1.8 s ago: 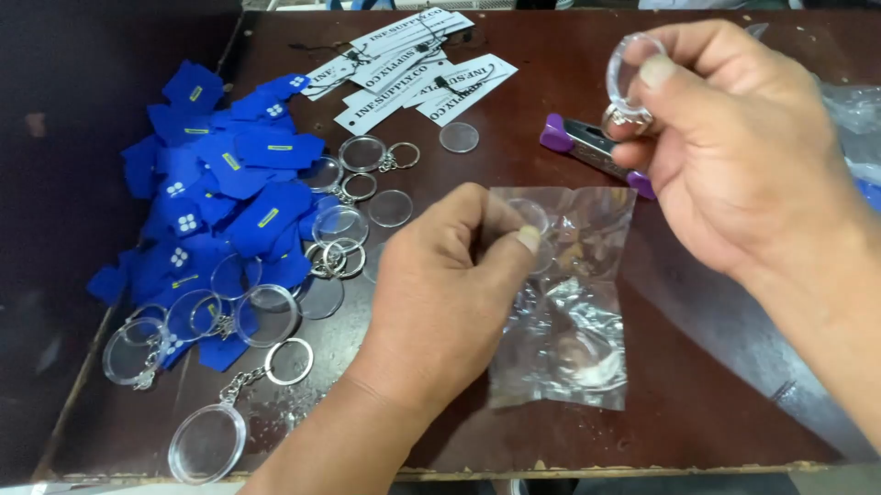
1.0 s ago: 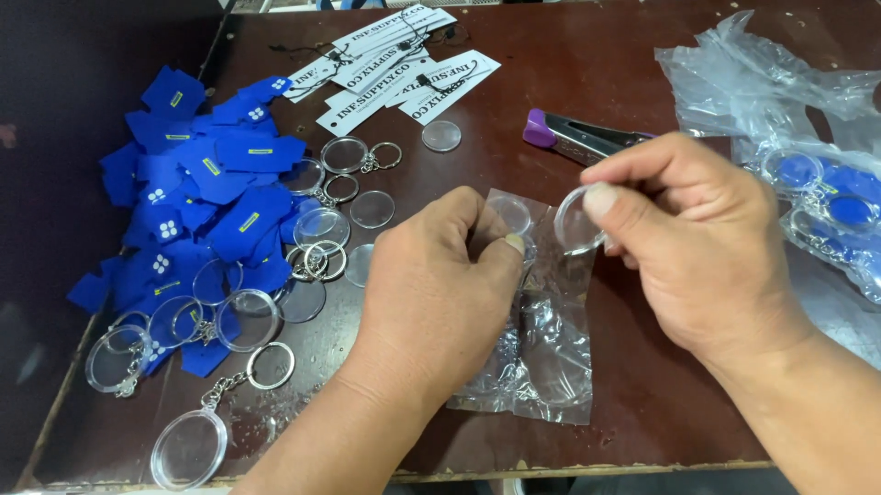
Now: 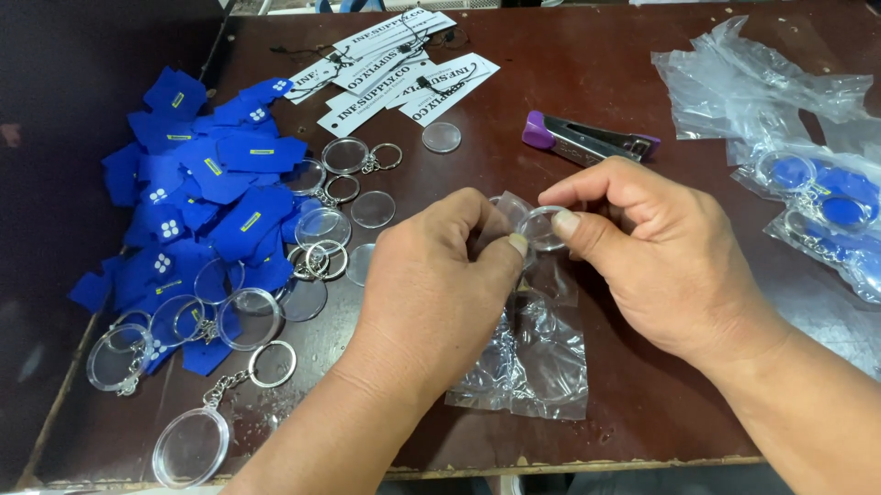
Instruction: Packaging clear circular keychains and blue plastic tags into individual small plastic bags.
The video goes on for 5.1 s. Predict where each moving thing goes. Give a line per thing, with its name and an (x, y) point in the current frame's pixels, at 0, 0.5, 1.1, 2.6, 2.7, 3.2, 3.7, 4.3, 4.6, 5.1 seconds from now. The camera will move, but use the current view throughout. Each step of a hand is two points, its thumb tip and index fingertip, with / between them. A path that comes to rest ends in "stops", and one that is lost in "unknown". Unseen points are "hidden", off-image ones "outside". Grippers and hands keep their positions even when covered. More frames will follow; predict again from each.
clear round keychain with metal ring: (545, 230) (588, 185) (571, 211) (555, 228) (563, 213) (548, 238) (600, 181) (564, 183) (553, 204) (549, 227)
small clear plastic bag: (526, 311) (533, 309) (542, 314) (538, 329) (538, 330) (537, 329) (539, 323) (533, 321) (532, 321) (527, 310)
left hand: (509, 244)/(489, 267) (506, 242)/(500, 267) (499, 238)/(493, 261) (514, 252)/(505, 274) (516, 251)/(507, 273) (515, 252)/(497, 276) (515, 247)/(512, 265) (513, 245)/(508, 264) (514, 246)/(509, 266) (510, 234)/(505, 254)
right hand: (560, 223)/(546, 210) (598, 173)/(607, 169) (576, 202)/(571, 181) (559, 219)/(566, 209) (570, 204)/(577, 192) (562, 233)/(550, 222) (609, 181)/(638, 166) (596, 187)/(572, 177) (585, 217)/(555, 199) (549, 226)/(552, 226)

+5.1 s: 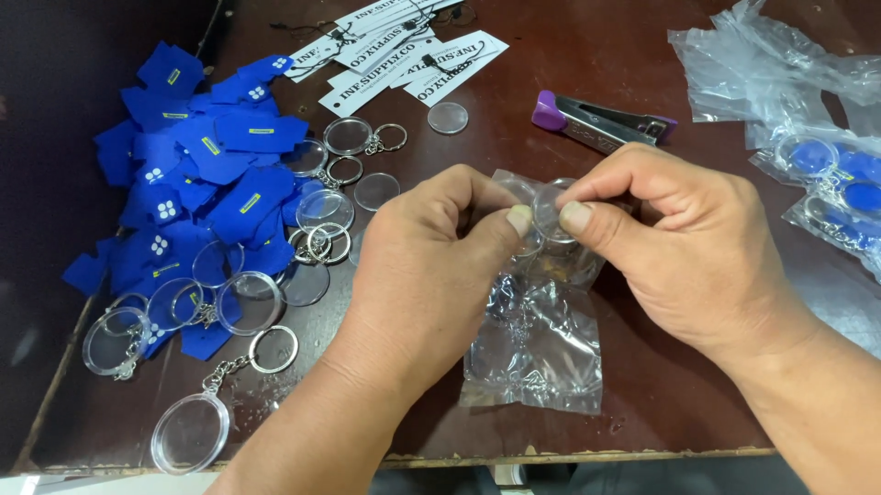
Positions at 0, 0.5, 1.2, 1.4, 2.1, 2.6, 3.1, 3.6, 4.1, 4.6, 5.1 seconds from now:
clear round keychain with metal ring: (560, 210) (602, 163) (588, 192) (578, 209) (584, 196) (569, 216) (622, 164) (599, 190) (589, 178) (565, 224) (570, 204)
small clear plastic bag: (537, 296) (540, 298) (542, 303) (539, 306) (539, 309) (539, 313) (543, 312) (543, 310) (544, 311) (533, 312) (530, 313)
left hand: (520, 217)/(515, 237) (523, 220)/(514, 251) (523, 225)/(509, 256) (526, 228)/(512, 256) (528, 230)/(516, 259) (528, 225)/(522, 253) (524, 228)/(525, 248) (524, 227)/(524, 249) (519, 228)/(520, 251) (531, 220)/(524, 246) (519, 218)/(506, 255)
right hand: (561, 209)/(564, 209) (610, 172)/(632, 131) (604, 176)/(600, 152) (591, 192)/(581, 168) (599, 181)/(598, 161) (574, 208)/(565, 187) (628, 153)/(666, 145) (609, 173)/(617, 156) (613, 180)/(591, 171) (566, 204)/(572, 232) (591, 188)/(578, 209)

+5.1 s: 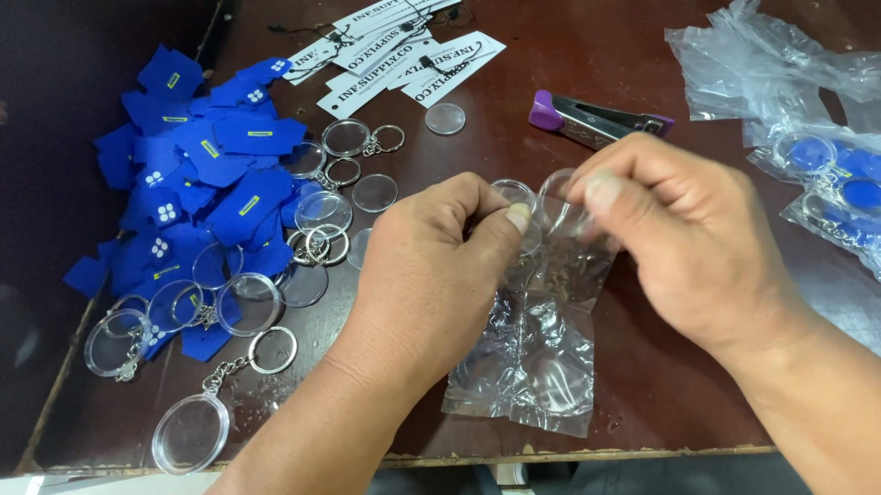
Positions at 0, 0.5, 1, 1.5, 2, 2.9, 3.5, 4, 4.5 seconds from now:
clear round keychain with metal ring: (566, 202) (563, 189) (560, 219) (569, 214) (574, 230) (566, 249) (557, 254) (549, 246) (550, 237)
left hand: (516, 217)/(502, 254) (517, 213)/(503, 253) (517, 213)/(504, 251) (514, 211)/(500, 252) (514, 204)/(515, 242) (544, 256)/(528, 230) (543, 250)/(532, 215) (535, 253)/(505, 147) (512, 209)/(507, 228)
right hand: (587, 186)/(574, 207) (585, 206)/(576, 189) (579, 221)/(566, 223) (578, 207)/(593, 188) (570, 216)/(571, 186) (560, 225)/(567, 198) (552, 233)/(556, 203) (547, 232)/(548, 218) (548, 229)/(557, 212)

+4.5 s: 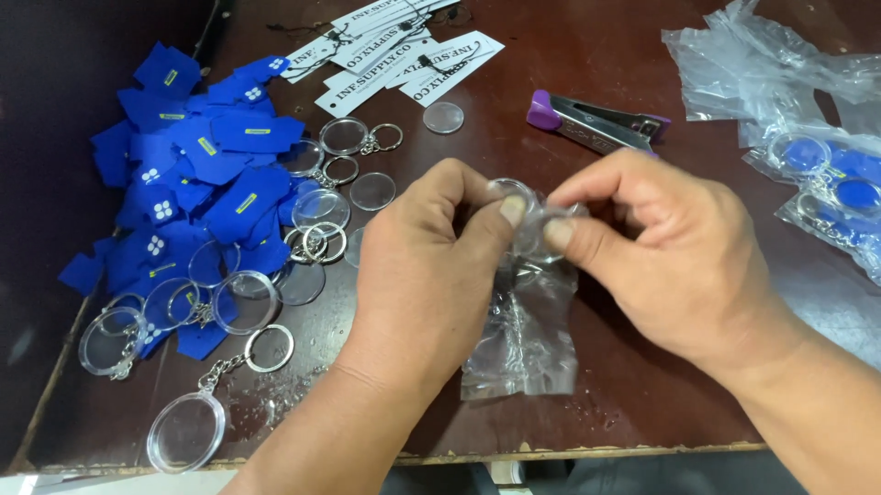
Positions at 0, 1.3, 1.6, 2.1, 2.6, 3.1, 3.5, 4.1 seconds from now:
small clear plastic bag: (522, 294) (518, 287) (517, 285) (520, 287) (525, 289) (517, 290) (504, 289) (514, 286)
left hand: (511, 208)/(505, 227) (485, 181)/(481, 206) (492, 189)/(494, 202) (514, 207)/(500, 204) (515, 220)/(503, 203) (507, 224)/(516, 186) (499, 215)/(508, 176) (506, 221)/(514, 192)
right hand: (546, 229)/(555, 211) (595, 223)/(536, 154) (586, 243)/(542, 164) (564, 261)/(541, 174) (547, 302)/(535, 172) (547, 280)/(537, 193) (617, 173)/(580, 128) (565, 239)/(560, 213)

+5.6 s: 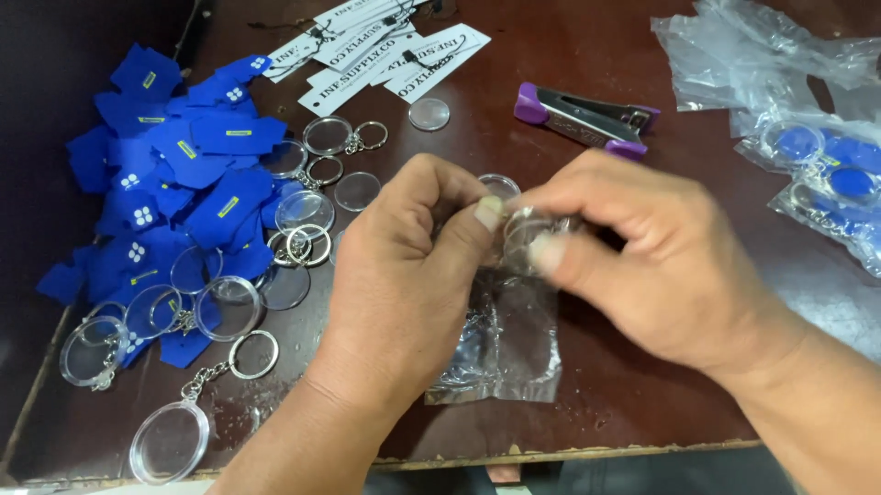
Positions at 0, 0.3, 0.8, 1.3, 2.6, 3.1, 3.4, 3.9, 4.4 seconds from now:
clear round keychain with metal ring: (533, 246) (535, 244) (559, 183) (572, 185) (575, 294) (575, 337) (580, 330) (571, 278) (537, 246)
small clear plastic bag: (498, 297) (502, 292) (516, 232) (548, 234) (540, 240) (543, 280) (551, 272) (556, 213) (525, 192)
left hand: (492, 208)/(490, 223) (484, 202)/(490, 220) (514, 227)/(492, 208) (502, 228)/(494, 206) (408, 164)/(413, 141) unknown
right hand: (529, 248)/(504, 227) (545, 214)/(554, 215) (573, 135)/(576, 132) (583, 132)/(584, 117) (579, 152)/(570, 159) (574, 183)/(569, 194) (581, 174)/(576, 188) (599, 154)/(593, 151) (612, 117)/(579, 62)

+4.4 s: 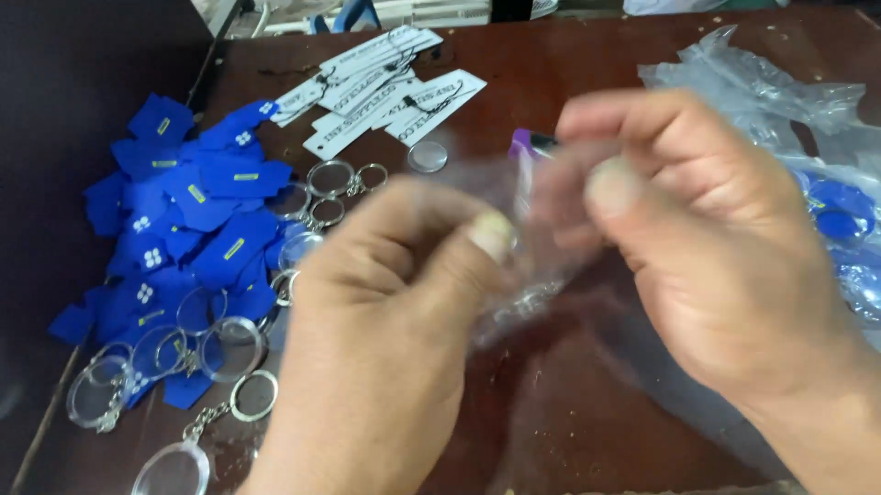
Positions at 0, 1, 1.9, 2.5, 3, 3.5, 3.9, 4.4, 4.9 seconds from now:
clear round keychain with metal ring: (529, 298) (569, 291) (551, 256) (569, 270) (569, 275) (554, 276) (548, 269) (541, 275) (551, 268)
small clear plastic bag: (516, 247) (544, 262) (527, 194) (534, 210) (540, 213) (531, 211) stops
left hand: (506, 229)/(505, 247) (532, 241)/(518, 244) (503, 175)/(503, 198) (496, 170)/(487, 224) (512, 199)/(507, 218) (496, 183)/(495, 218) (499, 197)/(508, 200) (493, 195)/(502, 201) (490, 199)/(512, 193)
right hand: (596, 180)/(566, 125) (553, 234)/(539, 252) (550, 166)/(544, 180) (562, 185)/(560, 190) (564, 188)/(560, 186) (568, 188)/(560, 173) (569, 188)/(562, 167) (571, 186)/(566, 167) (568, 191)/(558, 168)

